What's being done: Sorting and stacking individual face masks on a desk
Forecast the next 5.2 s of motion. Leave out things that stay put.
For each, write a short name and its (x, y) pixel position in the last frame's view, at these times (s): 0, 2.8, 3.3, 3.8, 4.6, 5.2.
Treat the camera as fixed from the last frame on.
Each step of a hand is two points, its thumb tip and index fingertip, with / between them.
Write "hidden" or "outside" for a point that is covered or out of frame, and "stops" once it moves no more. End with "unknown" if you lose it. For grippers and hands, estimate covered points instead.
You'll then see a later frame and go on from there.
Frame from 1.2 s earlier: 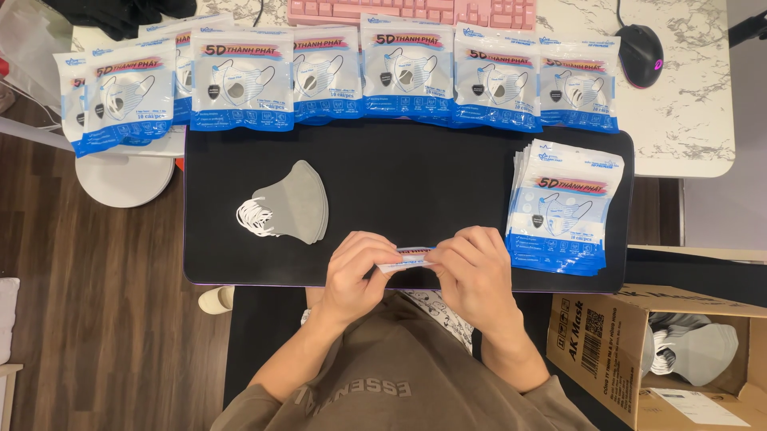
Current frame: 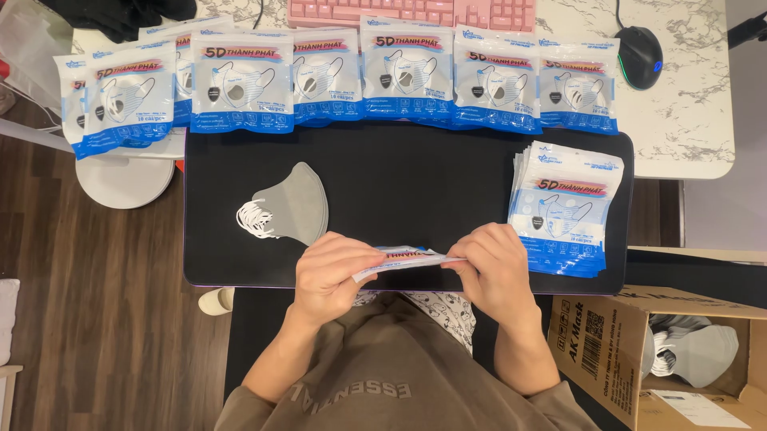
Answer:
blue and white mask packet: (407, 259) (584, 85) stops
small bunch of grey masks: (294, 205) (302, 200) (304, 199) (302, 203) (410, 220) (405, 218)
left hand: (376, 263)/(383, 263) (290, 179)/(281, 175) (293, 180)/(283, 175) (290, 182)/(285, 179) (412, 198)/(406, 193) (293, 188)/(287, 173)
right hand: (442, 254)/(449, 258) (356, 111)/(356, 118) unknown

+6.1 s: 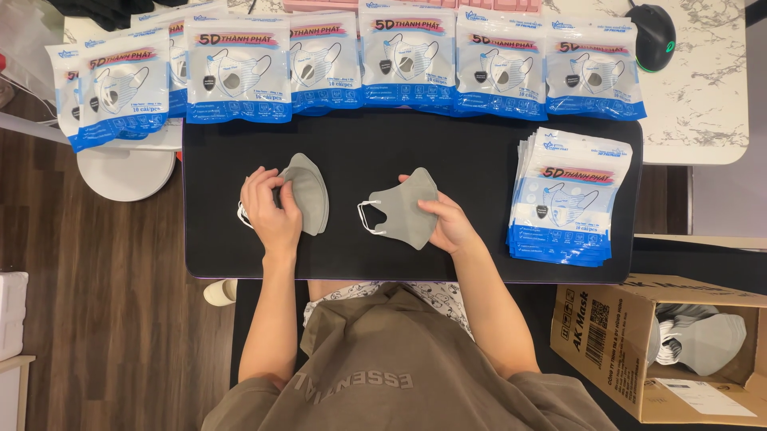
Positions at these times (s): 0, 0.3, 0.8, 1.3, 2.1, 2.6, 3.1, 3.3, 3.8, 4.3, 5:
small bunch of grey masks: (404, 210) (404, 210) (408, 211) (411, 213) (411, 210) (404, 212) (403, 209) (402, 209) (404, 210) (425, 193) (414, 209)
grey face mask: (300, 194) (302, 194) (353, 216) (411, 212) hidden hidden hidden hidden hidden hidden hidden
grey face mask: hidden hidden (295, 191) (295, 191) (295, 191) (303, 193) (302, 192) (303, 192) (303, 194) (394, 219) (414, 209)
left hand: (288, 179)/(284, 181) (286, 179)/(282, 173) (336, 199)/(333, 192) (402, 190)/(398, 187) (398, 189)/(395, 181) (293, 178)/(290, 165) (292, 178)/(283, 166) (292, 178)/(284, 167) (285, 179)/(282, 183) (381, 199)/(377, 188) (405, 188)/(404, 182)
right hand: (418, 203)/(402, 178) (418, 203)/(402, 180) (420, 198)/(404, 183) (419, 202)/(404, 189) stops

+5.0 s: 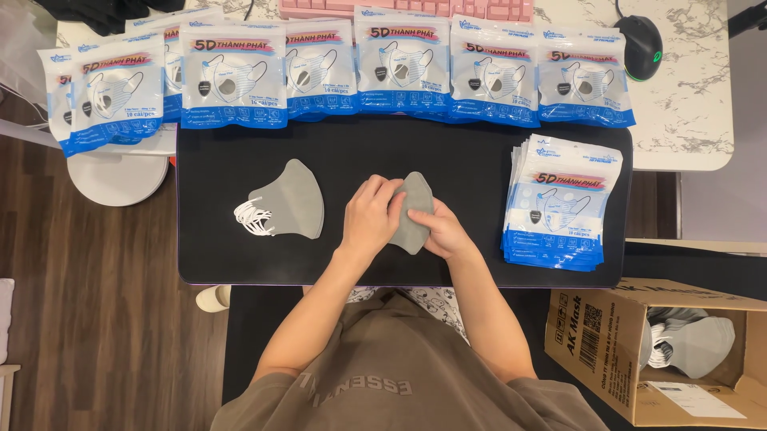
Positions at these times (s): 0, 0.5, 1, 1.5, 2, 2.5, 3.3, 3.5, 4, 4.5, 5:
small bunch of grey masks: (409, 213) (400, 214) (400, 214) (399, 213) (399, 212) (424, 194) (411, 212) (410, 212) (401, 212) stops
grey face mask: (290, 200) (290, 200) (299, 199) (298, 200) (300, 201) (398, 217) (411, 212) hidden hidden hidden hidden
left hand: (400, 192)/(399, 186) (310, 178)/(306, 169) (287, 183)/(281, 174) (286, 182)/(279, 174) (279, 184)/(280, 181) (386, 198)/(384, 188) (401, 188)/(400, 183) (403, 191)/(401, 183) (327, 181)/(324, 168) (289, 186)/(280, 173) (285, 186)/(277, 180)

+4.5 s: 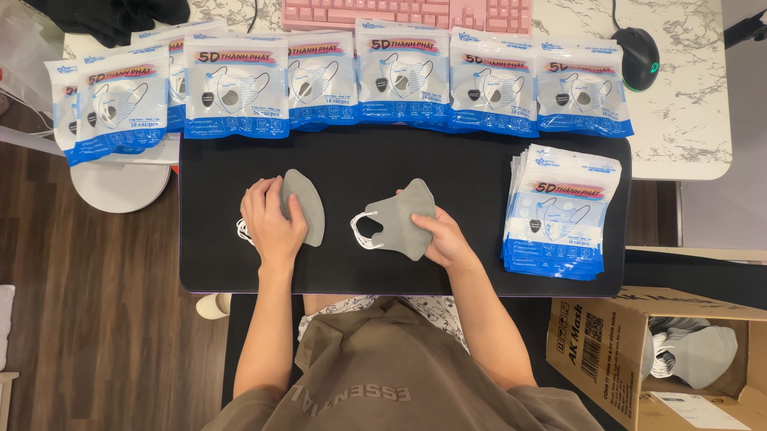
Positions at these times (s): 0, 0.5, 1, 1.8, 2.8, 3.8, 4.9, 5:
small bunch of grey masks: (401, 221) (401, 222) (402, 221) (411, 221) (401, 221) (401, 222) (423, 199) (411, 222)
grey face mask: (300, 208) (299, 208) (293, 213) (412, 222) hidden hidden hidden hidden
grey face mask: hidden hidden hidden (289, 209) (289, 209) (299, 209) (405, 224) (409, 223)
left hand: (290, 195)/(281, 181) (286, 194)/(278, 188) (271, 200)/(268, 204) (400, 199)/(401, 192) (364, 193)/(360, 179) (284, 190)/(278, 183) (395, 203)/(395, 194) (398, 201)/(397, 194)
right hand: (410, 211)/(403, 202) (410, 211)/(401, 201) (411, 211)/(402, 201) (426, 203)/(407, 195) (409, 217)/(401, 198) (408, 218)/(400, 199) (414, 217)/(407, 208) (422, 207)/(408, 203)

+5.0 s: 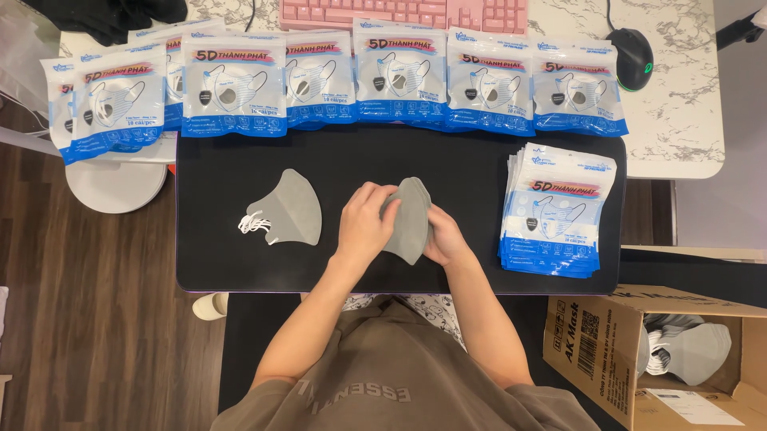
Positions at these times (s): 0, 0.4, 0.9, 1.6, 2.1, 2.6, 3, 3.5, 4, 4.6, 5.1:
small bunch of grey masks: (409, 221) (407, 221) (399, 221) (400, 216) (402, 216) (401, 215) (425, 193) (411, 215) (404, 214) stops
grey face mask: (288, 210) (288, 210) (288, 210) (292, 208) (291, 208) (287, 211) (406, 218) (412, 215) hidden hidden hidden
left hand: (396, 200)/(395, 193) (400, 199)/(398, 192) (350, 190)/(347, 180) (317, 199)/(282, 177) (280, 188)/(275, 181) (267, 195)/(272, 190) (396, 198)/(394, 188) (403, 190)/(402, 184) (381, 194)/(379, 182) (287, 188)/(277, 179) (287, 187)/(279, 186)
right hand: (419, 206)/(406, 202) (410, 217)/(402, 202) (406, 215)/(399, 198) (408, 211)/(402, 195) (411, 210)/(402, 193) (409, 209)/(400, 194) (416, 213)/(409, 202) (418, 206)/(405, 193) (409, 212)/(401, 192) stops

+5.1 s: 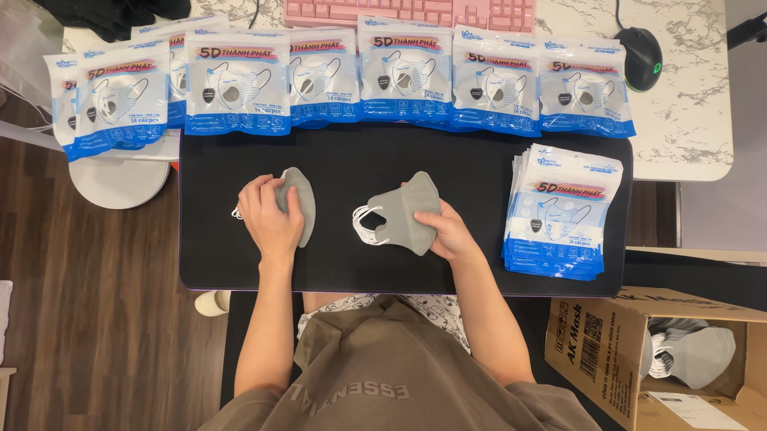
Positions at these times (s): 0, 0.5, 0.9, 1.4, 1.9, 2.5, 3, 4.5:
grey face mask: (294, 207) (300, 213) (414, 216) (414, 215) hidden hidden hidden hidden
grey face mask: hidden hidden (288, 207) (288, 207) (288, 207) (294, 210) (295, 211) (414, 215)
left hand: (290, 186)/(282, 185) (276, 193)/(269, 186) (407, 196)/(407, 182) (408, 195)/(406, 184) (383, 188)/(378, 176) (289, 190)/(283, 185) (274, 192)/(272, 183) (409, 188)/(410, 180)

